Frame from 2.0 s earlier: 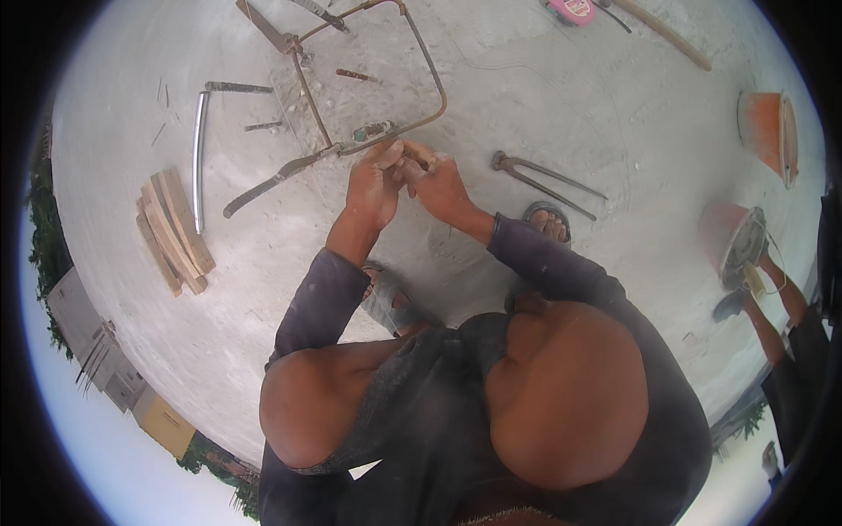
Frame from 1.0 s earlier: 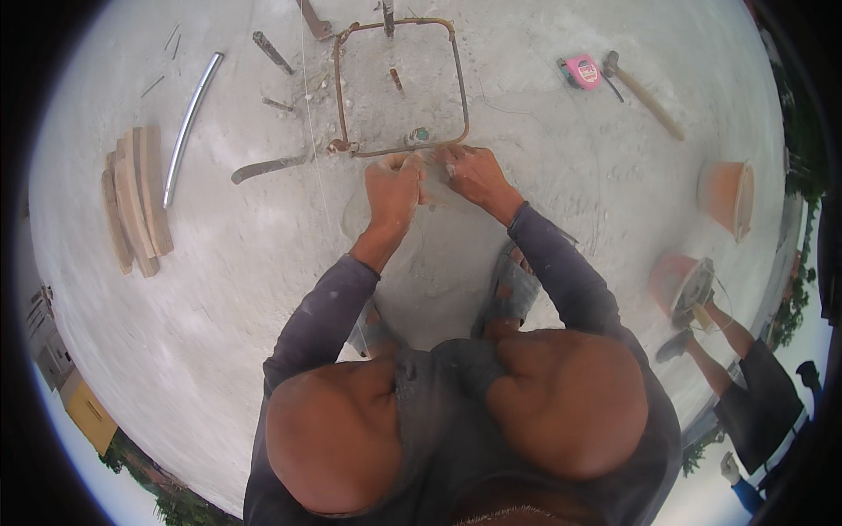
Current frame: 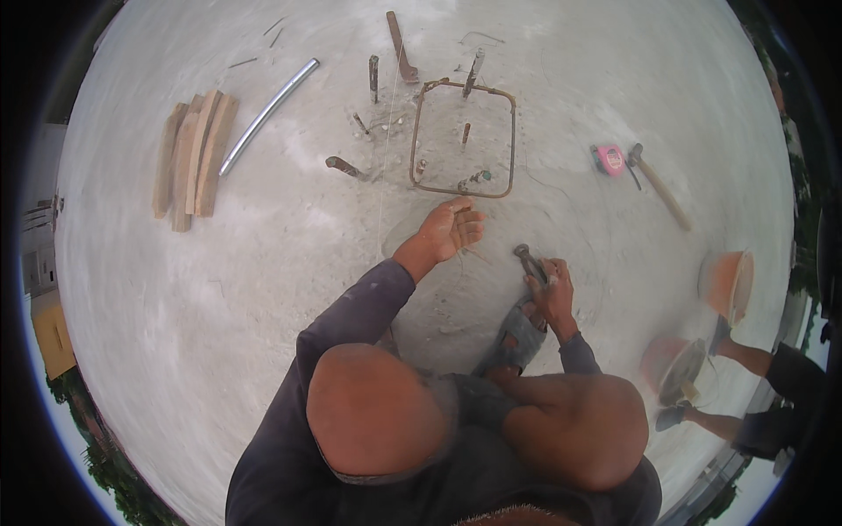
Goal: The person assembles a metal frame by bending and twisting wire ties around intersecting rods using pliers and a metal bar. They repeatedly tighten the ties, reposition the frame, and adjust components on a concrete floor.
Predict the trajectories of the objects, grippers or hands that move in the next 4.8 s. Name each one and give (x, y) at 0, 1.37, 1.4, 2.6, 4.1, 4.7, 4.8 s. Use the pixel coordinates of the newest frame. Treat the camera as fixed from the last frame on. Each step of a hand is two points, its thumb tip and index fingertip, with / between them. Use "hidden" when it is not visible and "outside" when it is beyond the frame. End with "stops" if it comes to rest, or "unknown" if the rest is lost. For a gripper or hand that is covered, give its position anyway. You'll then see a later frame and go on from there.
long-handled steel pincers: (534, 270) (484, 247) (484, 246) (525, 227) (494, 253) (494, 246) (497, 246)
left hand: (465, 200)/(473, 205) (454, 212)/(451, 206) (454, 212)/(451, 205) (475, 213)/(471, 216) (478, 220)/(483, 225) stops
right hand: (531, 280)/(542, 261) (468, 263)/(469, 255) (467, 261)/(468, 252) (488, 260)/(504, 261) (467, 287)/(461, 295) (471, 285)/(473, 297) (472, 285)/(472, 301)

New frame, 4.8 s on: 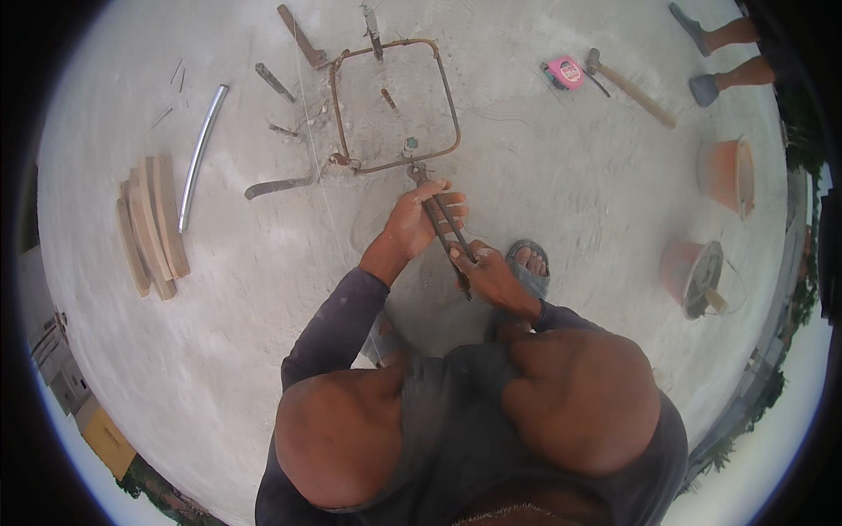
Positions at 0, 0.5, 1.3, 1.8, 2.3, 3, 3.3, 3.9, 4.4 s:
long-handled steel pincers: (443, 224) (432, 229) (447, 219) (478, 194) (470, 213) (457, 219) (465, 213) (448, 225) (462, 220)
left hand: (439, 182)/(447, 185) (436, 184)/(446, 187) (445, 179)/(446, 183) (455, 163)/(450, 170) (451, 166)/(446, 177) (452, 169)/(443, 189) (453, 168)/(446, 182) (448, 177)/(447, 188) (445, 161)/(446, 180)
right hand: (453, 251)/(461, 265) (448, 261)/(432, 244) (454, 253)/(443, 270) (494, 234)/(504, 243) (475, 246)/(498, 214) (462, 271)/(468, 241) (469, 250)/(487, 216) (466, 246)/(449, 266) (462, 253)/(482, 227)

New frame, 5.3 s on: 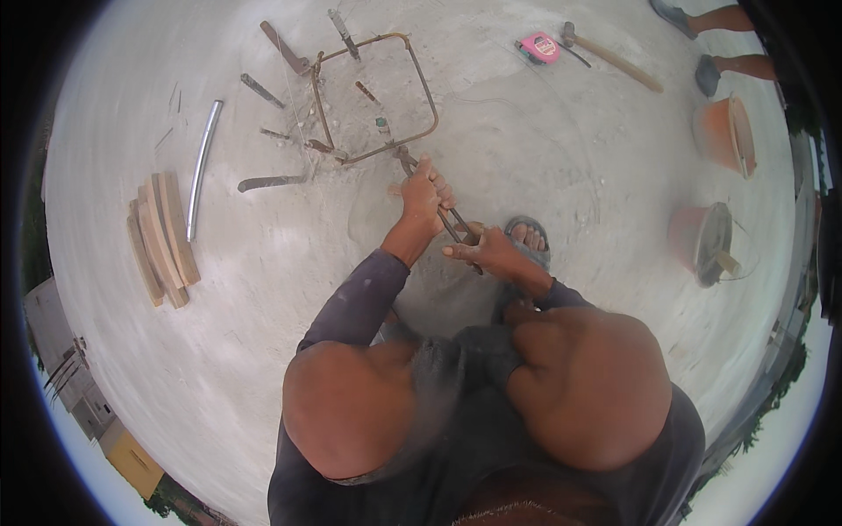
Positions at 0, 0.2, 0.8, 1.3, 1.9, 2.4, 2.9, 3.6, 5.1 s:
long-handled steel pincers: (438, 204) (447, 200) (439, 202) (457, 214) (471, 211) stops
left hand: (424, 154)/(429, 176) (427, 151)/(434, 171) (425, 152)/(433, 164) (415, 195)/(408, 186) (328, 152)/(322, 145) (325, 117)/(337, 125) (325, 132)/(342, 135) (394, 427)/(402, 418) (727, 172)/(712, 174)
right hand: (449, 248)/(452, 234) (455, 241)/(471, 207) (458, 243)/(447, 244) (484, 240)/(467, 246) (514, 163)/(517, 157) (424, 92)/(428, 90) (437, 97)/(444, 94) (640, 272)/(636, 277) (695, 99)/(691, 108)

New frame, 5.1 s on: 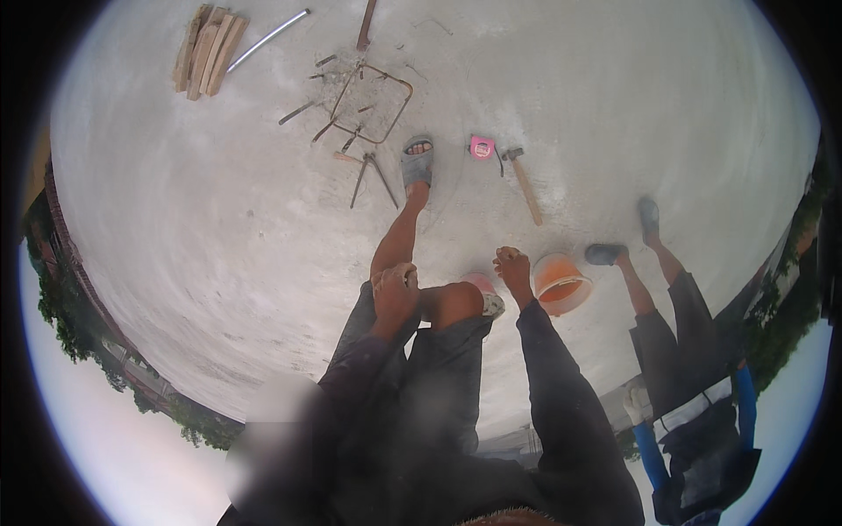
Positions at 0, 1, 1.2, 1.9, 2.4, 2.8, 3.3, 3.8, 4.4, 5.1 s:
rusty notched bending bar: (367, 22) (367, 22) (367, 22) (367, 22) (367, 22) (367, 22) (367, 22) (367, 22) (360, 3) (246, 63)
silver metal pipe: (267, 38) (267, 38) (267, 38) (267, 38) (267, 38) (267, 38) (267, 38) (267, 38) (290, 26) (247, 21)
left hand: (412, 274)/(412, 269) (419, 258)/(423, 244) (368, 287)/(371, 281) (372, 235)/(371, 223) (578, 167)/(586, 164) (473, 121)/(467, 111) outside (376, 7)/(401, 12) outside (256, 54)/(270, 56)
right hand: (498, 251)/(496, 250) (705, 130)/(697, 122) (720, 86)/(706, 77) unknown

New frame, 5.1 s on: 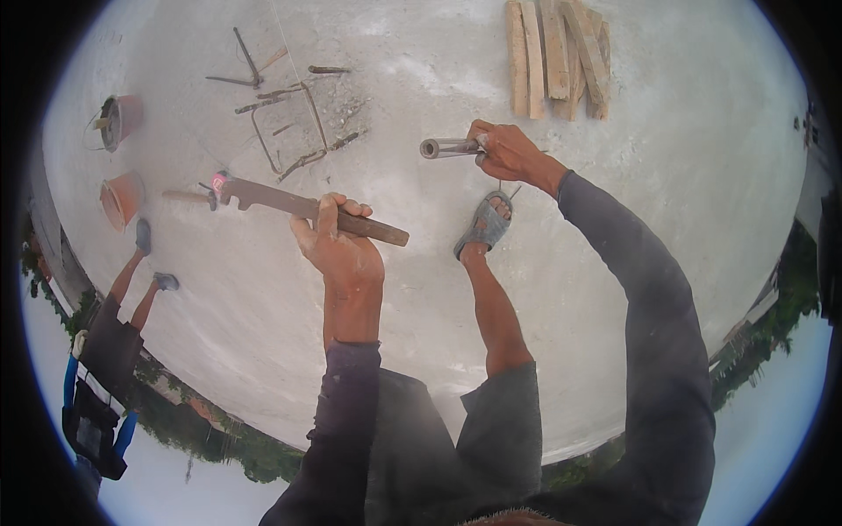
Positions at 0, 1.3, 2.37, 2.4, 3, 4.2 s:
rusty notched bending bar: (311, 210) hidden hidden outside outside (343, 46)
silver metal pipe: (467, 147) (660, 146) (384, 12) (380, 9) outside outside
left hand: (330, 201)/(321, 199) outside outside outside outside (361, 20)/(373, 13)
right hand: (486, 155)/(480, 146) (660, 116)/(650, 126) (396, 34)/(399, 38) (396, 32)/(399, 38) (388, 19)/(372, 13) outside

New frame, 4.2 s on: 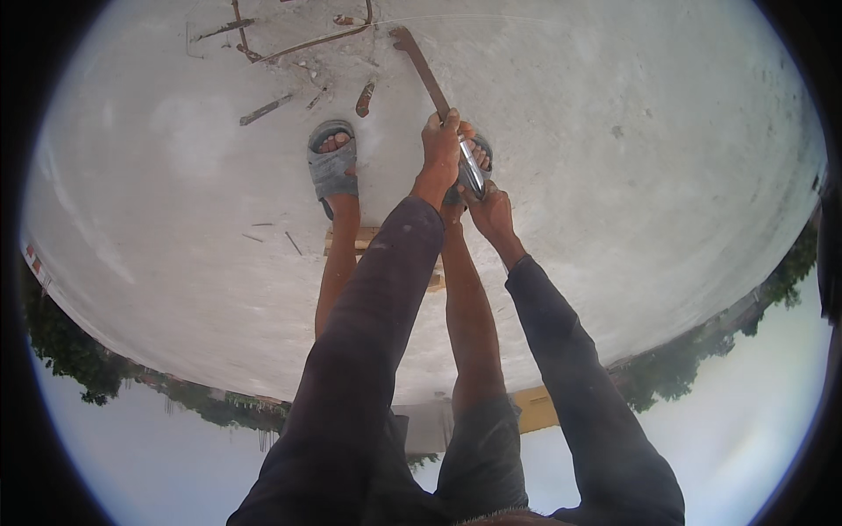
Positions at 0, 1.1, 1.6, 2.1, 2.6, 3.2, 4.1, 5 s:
rusty notched bending bar: (425, 74) (400, 66) (412, 74) (412, 76) (405, 77) (397, 76) (450, 105) (246, 163)
silver metal pipe: (468, 167) (469, 198) (479, 204) (482, 209) (471, 205) (450, 192) (497, 221) (376, 185)
left hand: (454, 108)/(459, 118) (420, 95)/(427, 104) (486, 224)/(466, 217) (491, 224)/(465, 218) (489, 224)/(470, 220) (416, 195)/(406, 184) (336, 78)/(334, 41) (385, 370)/(354, 352)
right hand: (460, 188)/(479, 197) (472, 261)/(491, 274) (489, 295)/(503, 309) (496, 307)/(509, 315) (487, 301)/(503, 308) (461, 260)/(472, 269) (485, 285)/(500, 296) (393, 266)/(430, 249)

